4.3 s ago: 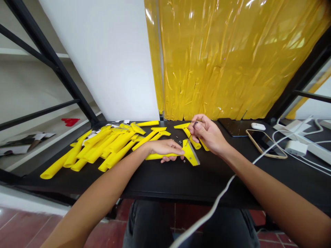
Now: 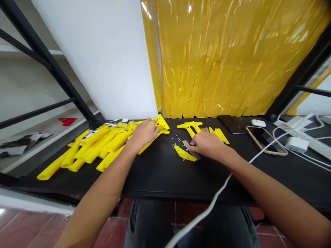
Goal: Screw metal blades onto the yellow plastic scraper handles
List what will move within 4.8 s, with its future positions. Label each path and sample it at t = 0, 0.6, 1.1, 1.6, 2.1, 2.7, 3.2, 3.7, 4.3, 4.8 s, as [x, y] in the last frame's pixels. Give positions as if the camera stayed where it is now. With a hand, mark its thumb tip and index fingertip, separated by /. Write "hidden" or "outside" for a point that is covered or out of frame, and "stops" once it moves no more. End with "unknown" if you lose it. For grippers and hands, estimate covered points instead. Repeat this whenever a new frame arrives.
small screwdriver: [193, 143] [191, 140] [212, 126] [191, 146] [194, 135] [222, 126] [218, 122] [217, 114] [201, 115] [194, 122]
yellow scraper handle: [151, 138] [155, 136] [153, 135] [149, 134] [141, 131] [140, 135] stops
metal scraper blade: [191, 149] [191, 148] [208, 133] [206, 133] [206, 133] [206, 133] [206, 133] [206, 133] [206, 133] hidden
yellow clamp plate: [184, 154] [184, 154] [184, 154] [182, 153] [183, 144] [222, 136] [222, 136] [222, 136] hidden hidden
yellow scraper handle: hidden hidden hidden hidden hidden hidden [124, 133] [132, 125] [159, 145] [159, 146]
yellow clamp plate: hidden hidden hidden hidden hidden hidden hidden [146, 116] [176, 127] [176, 127]
left hand: [158, 127]/[156, 129] [165, 130]/[164, 129] [162, 130]/[160, 129] [160, 128]/[157, 127] [152, 123]/[148, 128] [149, 128]/[147, 130] [132, 133]/[128, 129] [138, 126]/[138, 123] [177, 132]/[174, 137] [178, 132]/[175, 137]
right hand: [190, 147]/[196, 148] [187, 147]/[192, 148] [206, 128]/[211, 130] [185, 155]/[193, 153] [188, 139]/[192, 143] [217, 130]/[221, 129] [208, 124]/[214, 126] [208, 114]/[207, 115] [204, 112]/[202, 112] [196, 120]/[194, 120]

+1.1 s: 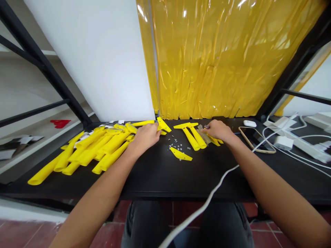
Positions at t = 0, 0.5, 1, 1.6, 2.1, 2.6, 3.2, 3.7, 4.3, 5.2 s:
small screwdriver: [207, 127] [187, 147] [190, 136] [217, 127] [212, 123] [211, 116] [196, 117] [190, 123] [190, 133] [189, 131]
yellow scraper handle: [151, 136] [147, 136] [139, 133] [137, 136] stops
yellow clamp plate: [180, 155] [179, 153] [180, 145] [217, 136] [217, 137] [217, 137] hidden hidden hidden hidden
yellow scraper handle: hidden hidden hidden hidden [121, 135] [129, 127] [156, 146] [156, 147] [160, 151] [159, 151]
metal scraper blade: hidden hidden hidden hidden hidden hidden [175, 125] [175, 125] [183, 135] [183, 136]
yellow clamp plate: hidden hidden hidden hidden hidden [143, 118] [173, 128] [173, 129] [181, 138] [180, 140]
left hand: [159, 131]/[157, 130] [157, 129]/[154, 129] [149, 125]/[145, 130] [147, 130]/[144, 131] [129, 135]/[125, 131] [135, 128]/[135, 124] [174, 133]/[171, 138] [175, 133]/[172, 138] [180, 142]/[177, 147] [178, 142]/[176, 149]
right hand: [201, 129]/[207, 131] [182, 155]/[189, 153] [184, 140]/[189, 144] [212, 131]/[216, 130] [203, 125]/[209, 127] [204, 115]/[202, 117] [199, 114]/[197, 114] [192, 121]/[190, 122] [192, 129]/[184, 128] [193, 119]/[191, 120]

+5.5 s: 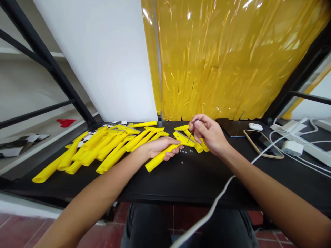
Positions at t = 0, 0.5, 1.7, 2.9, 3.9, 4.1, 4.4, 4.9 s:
right hand: [195, 122]/[192, 123] [193, 123]/[194, 124] [196, 119]/[191, 125] [194, 121]/[191, 121] [198, 120]/[192, 122] [197, 121]/[191, 124] [196, 122]/[191, 125] [192, 127]/[186, 129]

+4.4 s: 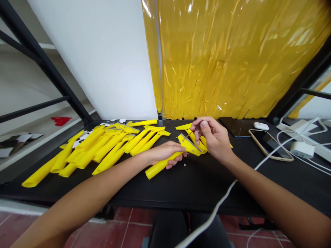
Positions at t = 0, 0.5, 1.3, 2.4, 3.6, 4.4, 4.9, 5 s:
metal scraper blade: [192, 143] [191, 143] [197, 151] [196, 151] [195, 148] stops
right hand: [202, 122]/[195, 125] [196, 128]/[190, 130] [195, 136]/[192, 132] [192, 135]/[193, 130] [194, 127]/[195, 124] [196, 128]/[193, 123] [197, 125]/[192, 122] [198, 124]/[191, 121]

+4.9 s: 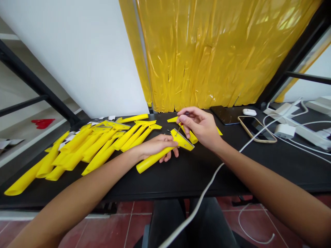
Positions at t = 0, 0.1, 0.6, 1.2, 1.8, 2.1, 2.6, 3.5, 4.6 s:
small screwdriver: [181, 125] [181, 123] [182, 123] [185, 122] [181, 117] [183, 118] [188, 128] [209, 118] hidden
yellow scraper handle: [158, 155] [157, 156] [157, 157] [158, 156] [157, 156] [157, 156] [149, 149] [147, 139] [154, 140]
metal scraper blade: [185, 138] [186, 139] [188, 142] [191, 145] [191, 144] [192, 145] [191, 147] [200, 128] hidden
yellow clamp plate: [182, 141] [181, 141] [182, 140] [181, 139] [180, 138] [180, 138] [173, 132] [163, 129] [176, 129]
left hand: [182, 144]/[178, 148] [181, 144]/[177, 148] [182, 144]/[177, 149] [180, 142]/[177, 147] [180, 141]/[177, 146] [180, 141]/[177, 146] [173, 137]/[167, 139] [164, 132]/[165, 128] [168, 140]/[171, 124]
right hand: [182, 116]/[179, 114] [183, 116]/[177, 113] [182, 117]/[179, 115] [179, 119]/[180, 112] [181, 117]/[182, 107] [185, 113]/[180, 112] [179, 132]/[180, 136] [199, 126]/[198, 126] [179, 141]/[175, 118]

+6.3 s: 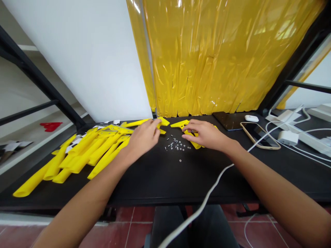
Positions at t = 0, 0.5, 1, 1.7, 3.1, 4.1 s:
small screwdriver: [190, 131] [190, 133] [189, 129] [188, 126] [211, 108] [192, 127]
yellow scraper handle: [148, 134] [133, 137] [131, 140] stops
yellow scraper with blade: hidden hidden [108, 141] [106, 127] [161, 141] [163, 141]
left hand: [157, 129]/[162, 123] [142, 131]/[142, 129] [116, 140]/[114, 133] [113, 126]/[112, 123] [170, 128]/[171, 136] [172, 139]/[171, 140]
right hand: [183, 137]/[183, 134] [184, 138]/[184, 136] [185, 136]/[183, 130] [186, 132]/[182, 127] [228, 99]/[219, 101] [195, 120]/[192, 120]

